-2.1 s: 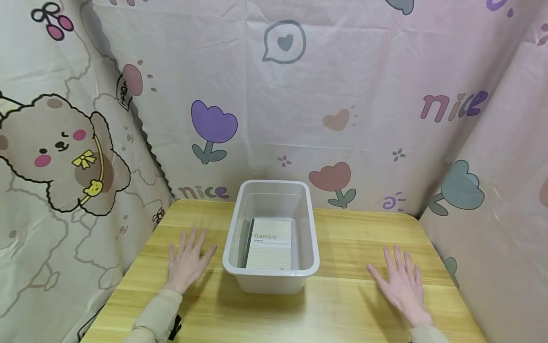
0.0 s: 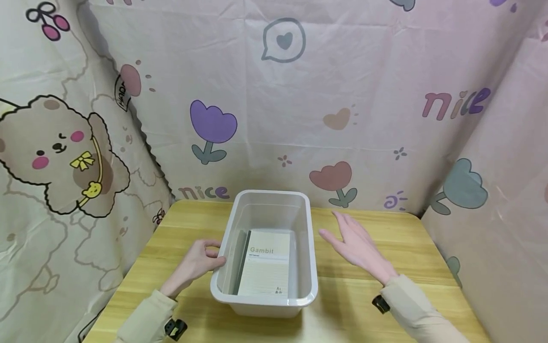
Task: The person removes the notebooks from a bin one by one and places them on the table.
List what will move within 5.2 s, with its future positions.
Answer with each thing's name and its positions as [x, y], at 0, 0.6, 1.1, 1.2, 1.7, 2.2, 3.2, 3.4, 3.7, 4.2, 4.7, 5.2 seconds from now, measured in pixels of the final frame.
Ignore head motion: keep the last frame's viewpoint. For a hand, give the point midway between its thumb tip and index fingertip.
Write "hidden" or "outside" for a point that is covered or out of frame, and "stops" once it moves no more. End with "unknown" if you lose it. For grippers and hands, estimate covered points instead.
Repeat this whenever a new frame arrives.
left hand: [218, 257] [214, 265] stops
right hand: [323, 221] [280, 212] [255, 215] [251, 214] [245, 224] [244, 239] [244, 249] [245, 249] [245, 245] [244, 244] [245, 240] [246, 236]

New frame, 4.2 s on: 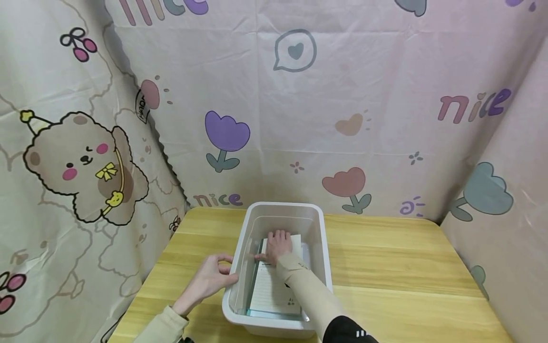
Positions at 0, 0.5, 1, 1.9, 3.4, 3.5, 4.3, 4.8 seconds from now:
white plastic bin: [280, 272] [280, 271] [279, 271] [274, 272] [272, 270] [270, 270] stops
cream notebook with dark spine: [277, 274] [279, 269] [282, 266] [283, 254] [346, 221] [351, 222] [355, 251] [355, 256]
left hand: [230, 274] [230, 274] [230, 274] [224, 273] [221, 274] [219, 274] stops
right hand: [258, 251] [259, 247] [259, 242] [255, 226] [316, 192] [322, 193] [330, 228] [330, 234]

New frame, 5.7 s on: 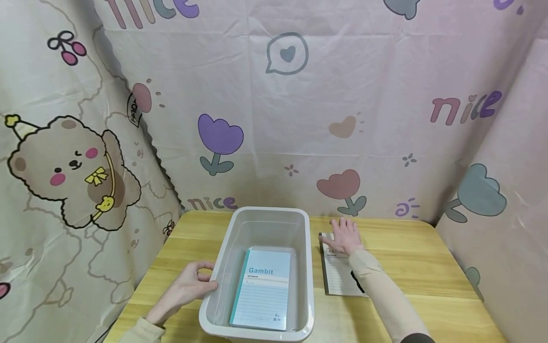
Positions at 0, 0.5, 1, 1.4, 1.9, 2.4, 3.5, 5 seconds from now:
right hand: [321, 233] [322, 226] [317, 210] [298, 206] [270, 212] [251, 219] [245, 249] [247, 263]

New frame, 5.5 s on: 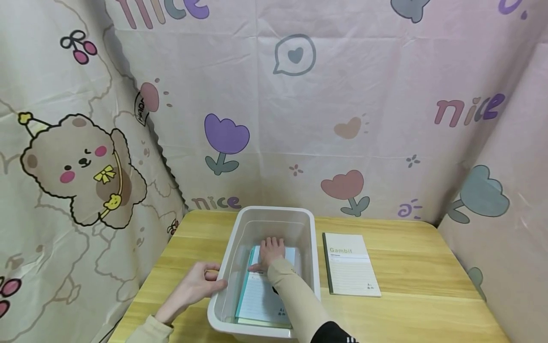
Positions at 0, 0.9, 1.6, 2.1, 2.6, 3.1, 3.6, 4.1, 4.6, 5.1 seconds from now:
light blue notebook: [268, 284] [267, 277] [275, 269] [276, 262] [275, 252] [279, 237] [293, 216] [346, 219] [389, 248] [406, 261]
right hand: [251, 261] [247, 256] [249, 247] [250, 242] [247, 231] [248, 213] [257, 191] [311, 191] [358, 224] [377, 236]

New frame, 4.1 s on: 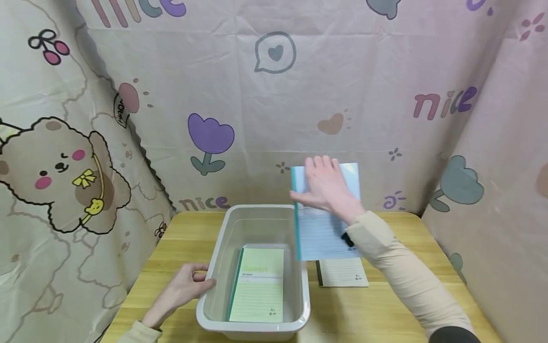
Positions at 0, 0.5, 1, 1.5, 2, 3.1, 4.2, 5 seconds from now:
light blue notebook: [327, 212] [373, 240] [390, 252] [388, 250] [384, 257] [387, 260] stops
right hand: [296, 188] [344, 217] [363, 229] [361, 226] [359, 225] [337, 218] [279, 213] [240, 217]

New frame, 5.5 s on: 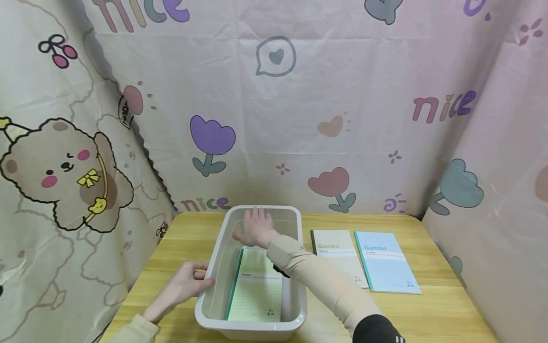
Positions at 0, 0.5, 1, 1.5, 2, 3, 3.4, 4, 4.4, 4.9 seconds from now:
light green notebook: [256, 283] [256, 283] [256, 283] [256, 283] [257, 284] [255, 283] [254, 279] [255, 272] [260, 267] [260, 262]
right hand: [234, 226] [231, 241] [235, 255] [234, 259] [238, 260] [236, 258] [236, 257] [236, 248] [236, 244] [232, 238]

